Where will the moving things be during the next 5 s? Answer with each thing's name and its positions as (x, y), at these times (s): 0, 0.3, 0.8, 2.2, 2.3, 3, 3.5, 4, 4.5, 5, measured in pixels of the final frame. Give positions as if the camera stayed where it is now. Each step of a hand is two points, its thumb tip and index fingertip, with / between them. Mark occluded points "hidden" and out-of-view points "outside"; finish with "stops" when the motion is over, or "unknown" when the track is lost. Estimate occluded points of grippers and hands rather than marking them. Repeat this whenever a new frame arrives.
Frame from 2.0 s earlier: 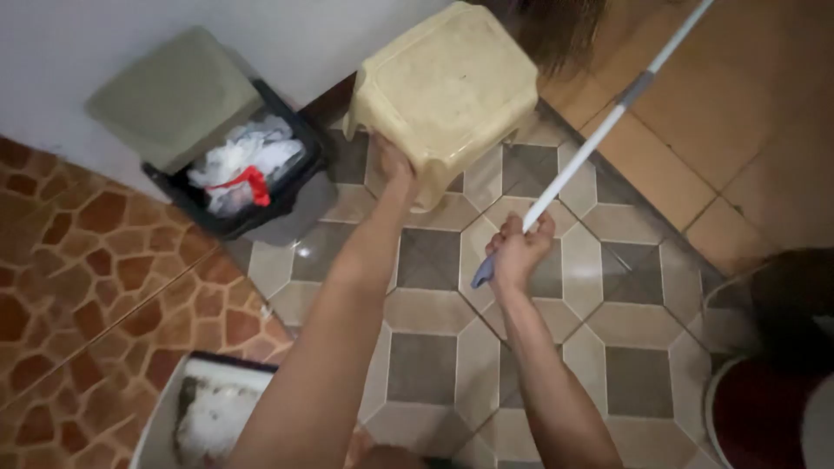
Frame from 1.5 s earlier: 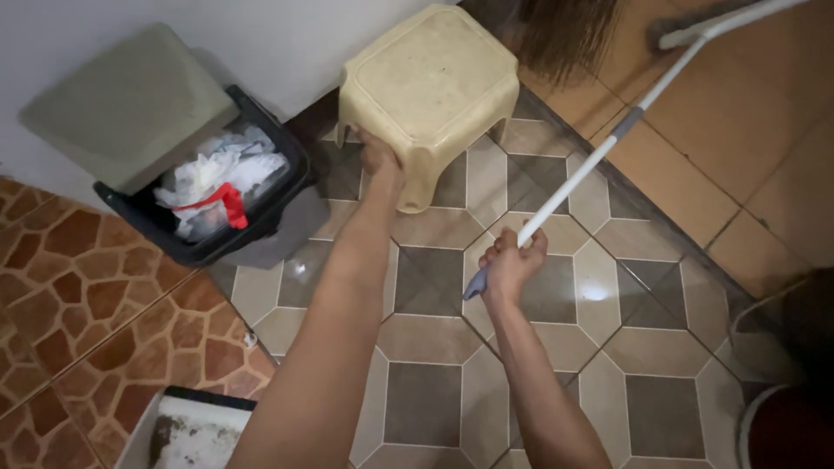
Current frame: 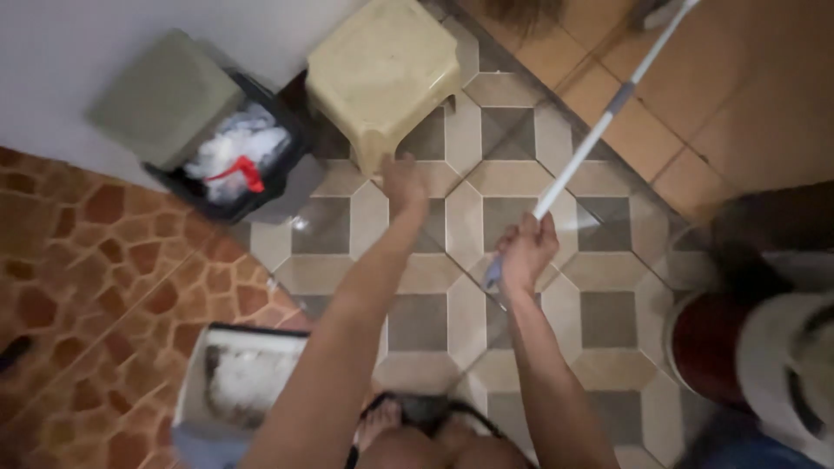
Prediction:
white broom with blue grip: (620, 98) (729, 234) (669, 383) outside outside outside outside outside (233, 355) outside
long-handled blue and white dustpan: (237, 384) (237, 384) (237, 384) (237, 384) (237, 384) (195, 440) (171, 431) stops
left hand: (412, 155)/(389, 149) (467, 236)/(444, 214) (530, 468)/(519, 429) unknown
right hand: (526, 214)/(527, 209) outside/(666, 448) outside outside outside outside outside unknown

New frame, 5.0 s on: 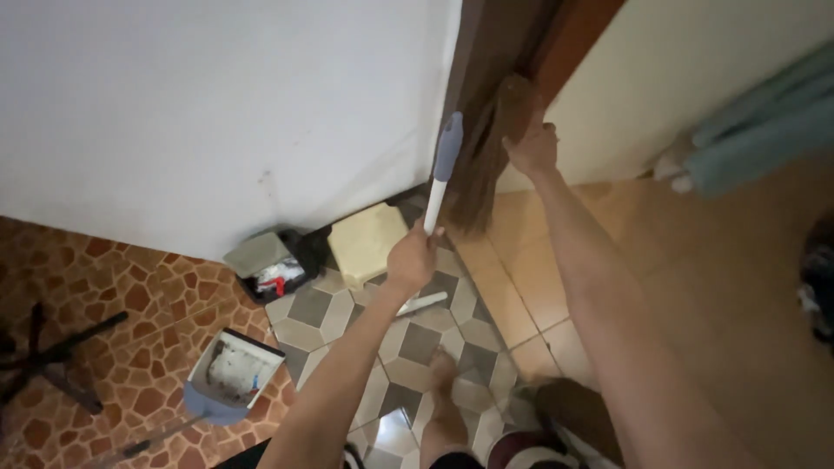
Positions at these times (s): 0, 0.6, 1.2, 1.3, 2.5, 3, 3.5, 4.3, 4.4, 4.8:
white broom with blue grip: (425, 241) (439, 222) (439, 219) (439, 217) (411, 229) (319, 294) (22, 414) outside outside outside
brown stick broom: (489, 163) (491, 177) (460, 183) (461, 186) (485, 116) (485, 116) hidden hidden hidden hidden
left hand: (439, 231)/(428, 226) (452, 202)/(437, 205) (452, 206)/(437, 209) (451, 204)/(438, 210) (424, 214)/(414, 217) (295, 282)/(260, 262) (12, 434)/outside outside outside outside
right hand: (505, 142)/(544, 97) (503, 129)/(536, 94) (463, 135)/(472, 105) (462, 132)/(471, 106) (407, 147)/(407, 196) (263, 170)/(271, 195) outside outside outside outside

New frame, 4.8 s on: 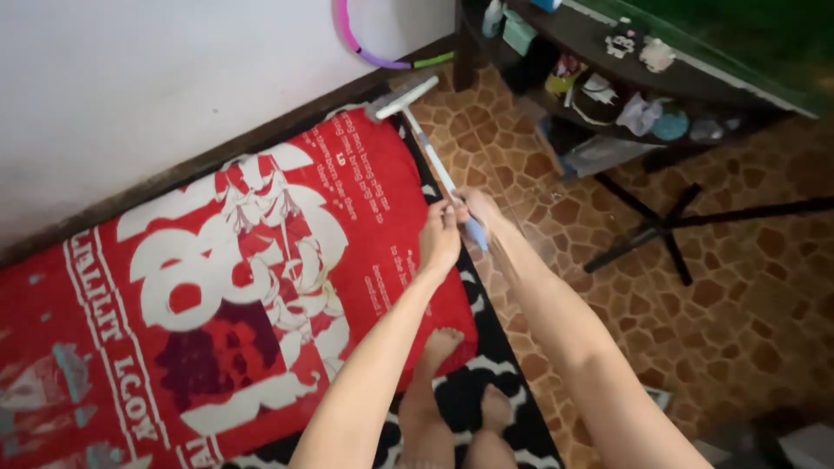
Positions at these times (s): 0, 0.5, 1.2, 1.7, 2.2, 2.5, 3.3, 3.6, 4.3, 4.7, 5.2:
white broom with blue grip: (424, 141) (490, 204) (531, 216) (498, 215) (561, 336) (587, 282) (564, 328) (559, 375) (610, 446) (545, 285) (613, 438)
left hand: (450, 207)/(448, 202) (495, 229)/(488, 223) (525, 256)/(520, 247) (507, 247)/(506, 236) (533, 302)/(529, 292) (547, 324)/(542, 312) (549, 372)/(544, 359) (564, 404)/(561, 393) (577, 425)/(574, 411) (559, 374)/(555, 362) (616, 453)/(611, 436)
right hand: (460, 193)/(457, 200) (539, 274)/(542, 283) (565, 294)/(561, 301) (514, 285)/(511, 292) (582, 435)/(576, 443) (592, 364)/(588, 380) (550, 396)/(544, 395) (542, 460)/(537, 465) outside (547, 341)/(541, 344) outside

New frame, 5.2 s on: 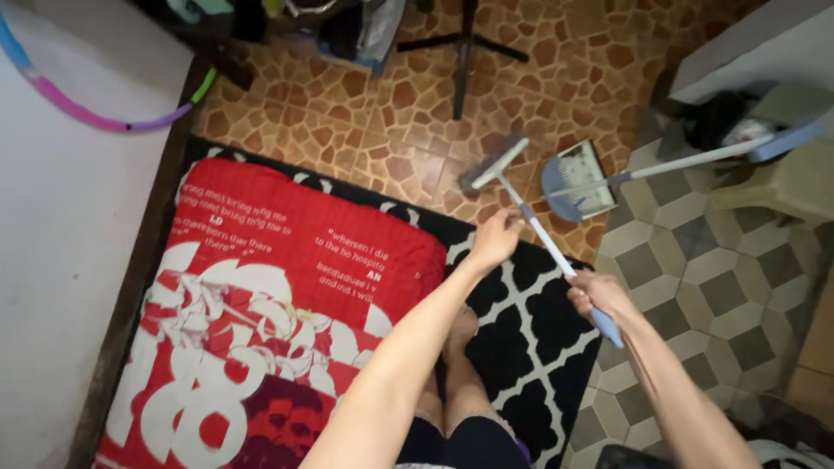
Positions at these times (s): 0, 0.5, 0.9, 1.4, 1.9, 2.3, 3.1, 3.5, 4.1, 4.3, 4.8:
white broom with blue grip: (526, 211) (489, 128) (542, 182) (527, 149) (554, 146) (529, 162) (552, 224) (474, 210) (567, 245) (518, 191) (629, 263)
long-handled blue and white dustpan: (577, 182) (577, 182) (577, 182) (577, 182) (575, 197) (598, 181) (568, 81) (551, 80) (552, 88) (562, 84) (576, 75)
left hand: (522, 220)/(517, 212) (504, 194)/(498, 179) (539, 244)/(536, 242) (698, 120)/(666, 88) (750, 131)/(725, 113) (772, 58)/(730, 33) outside/(534, 20) (569, 47)/(533, 50) (553, 59)/(513, 75) (558, 67)/(517, 89) (570, 56)/(539, 88)
right hand: (571, 275)/(568, 278) (494, 174)/(492, 181) (544, 256)/(536, 253) (535, 199)/(527, 202) (559, 211)/(552, 221) (520, 240)/(517, 244) (572, 296)/(567, 295) (510, 272)/(509, 282) (586, 325)/(583, 317) (541, 256)/(537, 266) (633, 334)/(628, 339)

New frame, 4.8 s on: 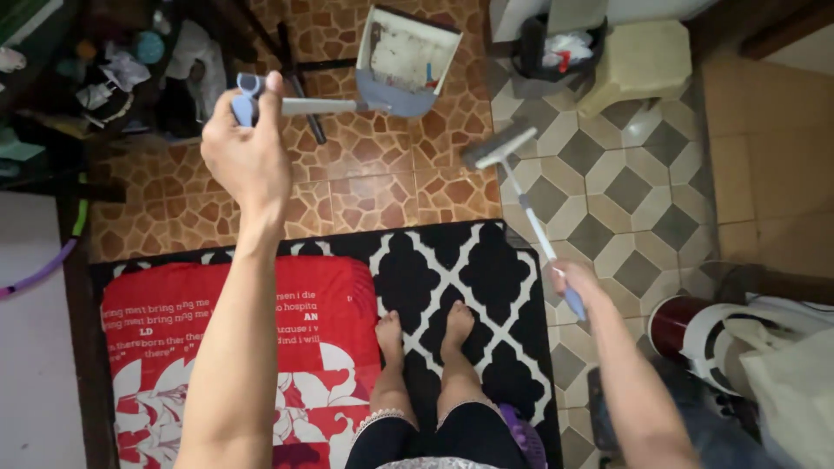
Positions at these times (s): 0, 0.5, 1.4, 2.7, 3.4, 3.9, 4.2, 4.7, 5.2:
white broom with blue grip: (524, 202) (390, 140) (508, 164) (578, 236) (613, 262) (523, 254) (613, 275) (441, 246) (582, 257)
long-handled blue and white dustpan: (405, 63) (431, 10) (438, 49) (480, 120) (518, 131) (532, 144) (530, 141) (528, 125) (503, 113)
left hand: (274, 79)/(278, 111) (333, 25)/(333, 60) (337, 102)/(336, 122) (421, 172)/(406, 177) (479, 181)/(458, 186) (489, 190)/(462, 194) (487, 194)/(463, 194) (487, 186)/(466, 191) (465, 180)/(447, 180)
right hand: (554, 262)/(551, 267) (436, 182)/(434, 187) (534, 213)/(534, 223) (615, 306)/(610, 304) (646, 336)/(644, 340) (571, 313)/(565, 311) (658, 350)/(652, 343) (489, 298)/(484, 300) (634, 329)/(631, 333)

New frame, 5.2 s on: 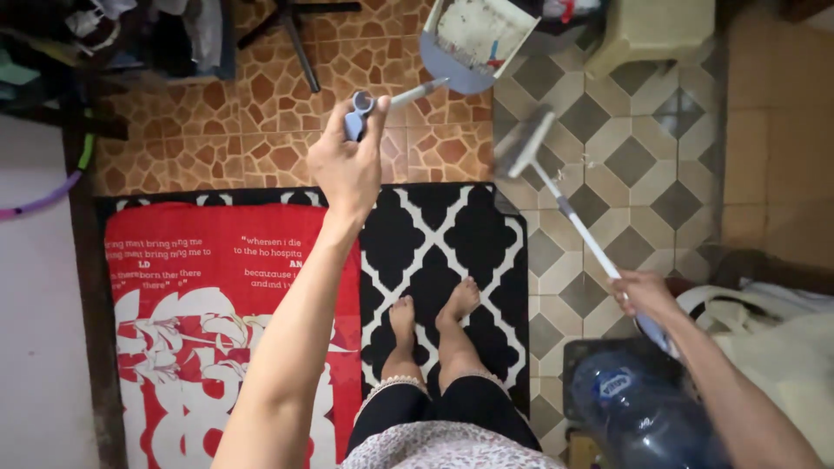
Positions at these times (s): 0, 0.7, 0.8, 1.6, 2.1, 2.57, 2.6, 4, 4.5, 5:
white broom with blue grip: (564, 206) (396, 151) (450, 155) (604, 139) (596, 234) (659, 233) (652, 235) (530, 220) (574, 150) (651, 220)
long-handled blue and white dustpan: (476, 39) outside outside (528, 111) (528, 137) (538, 157) (539, 155) (519, 151) (500, 118) (500, 118)
left hand: (382, 102)/(370, 103) (282, 89)/(277, 92) (292, 86)/(285, 89) (391, 126)/(367, 135) (457, 118)/(439, 101) (519, 116)/(505, 91) (526, 117)/(509, 91) (571, 120)/(551, 99) (523, 87)/(514, 55) (534, 85)/(511, 66)
right hand: (608, 282)/(605, 285) (440, 202)/(440, 206) (490, 210)/(493, 224) (607, 198)/(604, 211) (601, 321)/(598, 326) (614, 307)/(620, 303) (607, 306)/(615, 302) (486, 311)/(500, 292) (590, 230)/(591, 224) (620, 310)/(630, 297)

